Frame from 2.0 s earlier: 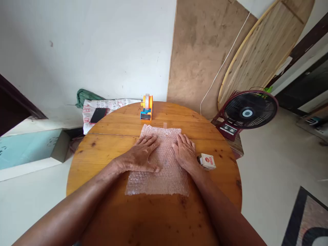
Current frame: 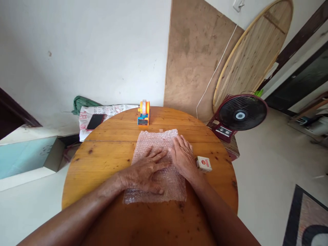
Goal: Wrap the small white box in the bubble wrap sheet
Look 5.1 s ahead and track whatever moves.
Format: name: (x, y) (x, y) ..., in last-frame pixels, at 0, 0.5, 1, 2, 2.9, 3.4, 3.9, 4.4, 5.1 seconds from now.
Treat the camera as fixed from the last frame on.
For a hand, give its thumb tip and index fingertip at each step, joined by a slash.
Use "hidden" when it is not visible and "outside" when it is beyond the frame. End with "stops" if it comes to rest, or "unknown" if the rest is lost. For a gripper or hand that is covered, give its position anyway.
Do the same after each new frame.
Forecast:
small white box with red logo: (203, 163) (200, 163) (138, 175) (159, 160) (157, 163) (157, 163) (159, 163) stops
clear bubble wrap sheet: (157, 166) (157, 166) (157, 166) (150, 169) (153, 169) (153, 168) (157, 168) (156, 166) (155, 154)
left hand: (159, 196)/(171, 163) (160, 196)/(170, 163) (160, 187)/(167, 160) (148, 166)/(158, 155) (148, 166)/(157, 156) (147, 166)/(157, 156) (152, 188)/(154, 172) (149, 188)/(153, 189) (158, 160)/(155, 160)
right hand: (169, 148)/(172, 138) (199, 168)/(198, 155) (140, 174)/(136, 163) (166, 167)/(161, 158) (163, 170)/(161, 161) (164, 171)/(159, 159) (167, 172)/(159, 156) (164, 172)/(159, 157) (165, 157)/(165, 157)

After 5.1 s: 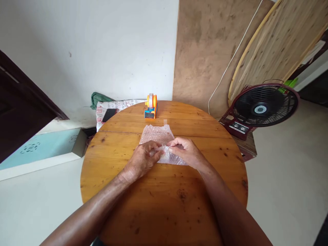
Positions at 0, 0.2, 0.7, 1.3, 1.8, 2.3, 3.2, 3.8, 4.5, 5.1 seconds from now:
left hand: (163, 151)/(160, 151) (162, 152)/(157, 156) (163, 154)/(156, 158) (161, 153)/(154, 158) (161, 152)/(154, 157) (162, 152)/(154, 157) (152, 154)/(141, 155) (152, 157)/(141, 161) (154, 154)/(143, 142) (159, 154)/(151, 160)
right hand: (169, 149)/(170, 149) (168, 147)/(169, 150) (168, 150)/(170, 154) (168, 150)/(171, 153) (168, 149)/(167, 153) (165, 155)/(164, 158) (163, 157)/(164, 158) stops

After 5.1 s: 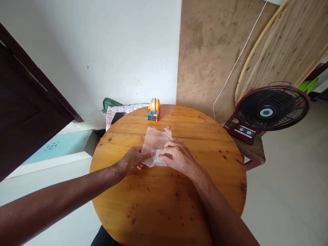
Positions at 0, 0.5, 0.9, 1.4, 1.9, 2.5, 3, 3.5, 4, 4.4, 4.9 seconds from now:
clear bubble wrap sheet: (156, 148) (159, 147) (161, 147) (162, 146) (163, 144) (164, 148) (166, 148) (165, 147) (164, 146) (160, 143) (160, 144)
left hand: (157, 153)/(150, 158) (157, 155)/(154, 155) (160, 153)/(154, 153) (158, 159)/(161, 158) (158, 159)/(163, 156) (158, 160)/(166, 155) (159, 160)/(165, 156) (159, 161)/(165, 157) (159, 161)/(166, 157) (158, 161)/(164, 160) (157, 159)/(163, 156)
right hand: (161, 156)/(161, 158) (161, 156)/(162, 158) (162, 157)/(162, 158) (162, 157)/(162, 158) (167, 156)/(166, 157) (172, 153)/(171, 153) (172, 153)/(178, 155) (172, 157)/(176, 160) (170, 152)/(173, 153) (164, 152)/(163, 146) (165, 155)/(166, 140)

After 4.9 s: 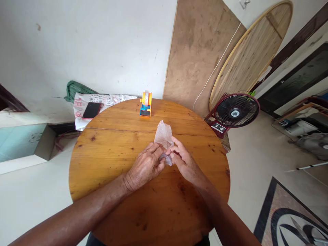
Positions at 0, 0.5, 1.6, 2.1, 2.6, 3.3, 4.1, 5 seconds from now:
left hand: (161, 158)/(168, 154) (162, 158)/(165, 151) (165, 153)/(158, 156) (165, 154)/(160, 153) unknown
right hand: (172, 153)/(170, 138) (170, 159)/(167, 138) (178, 141)/(171, 141) (167, 140)/(163, 140) (173, 136)/(167, 138) (169, 139)/(165, 139) (164, 134)/(165, 134) (164, 133)/(165, 134)

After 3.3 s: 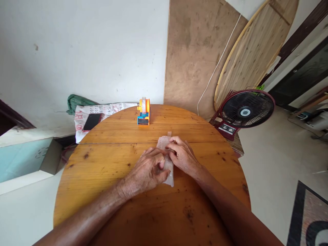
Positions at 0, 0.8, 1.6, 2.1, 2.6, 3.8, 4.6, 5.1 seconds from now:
clear bubble wrap sheet: (166, 160) (167, 158) (165, 158) (165, 158) (166, 163) (161, 185) (162, 160) (160, 160)
left hand: (165, 171)/(161, 170) (165, 170)/(160, 170) (166, 171)/(167, 167) (166, 170)/(167, 168) (165, 168)/(155, 156) (151, 193)/(161, 170) (164, 153)/(164, 157) (161, 149)/(164, 148)
right hand: (170, 151)/(165, 151) (165, 144)/(166, 144) (164, 143)/(166, 144) (164, 146)/(163, 142) (169, 156)/(170, 155) (171, 195)/(161, 185) (169, 165)/(166, 146) (168, 166)/(165, 154)

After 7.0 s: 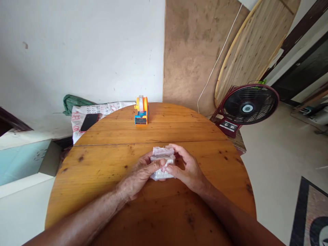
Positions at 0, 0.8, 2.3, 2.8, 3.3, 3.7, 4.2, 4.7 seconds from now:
left hand: (167, 160)/(169, 153) (169, 166)/(172, 155) (167, 164)/(167, 159) (161, 156)/(164, 154) (162, 157)/(165, 153) (159, 156)/(160, 151) (163, 160)/(163, 158) (164, 161)/(161, 158)
right hand: (167, 168)/(168, 146) (170, 164)/(168, 148) (174, 163)/(167, 164) (167, 174)/(162, 163) (167, 175)/(168, 147) (168, 176)/(163, 152) (168, 176)/(164, 155) (170, 172)/(166, 155)

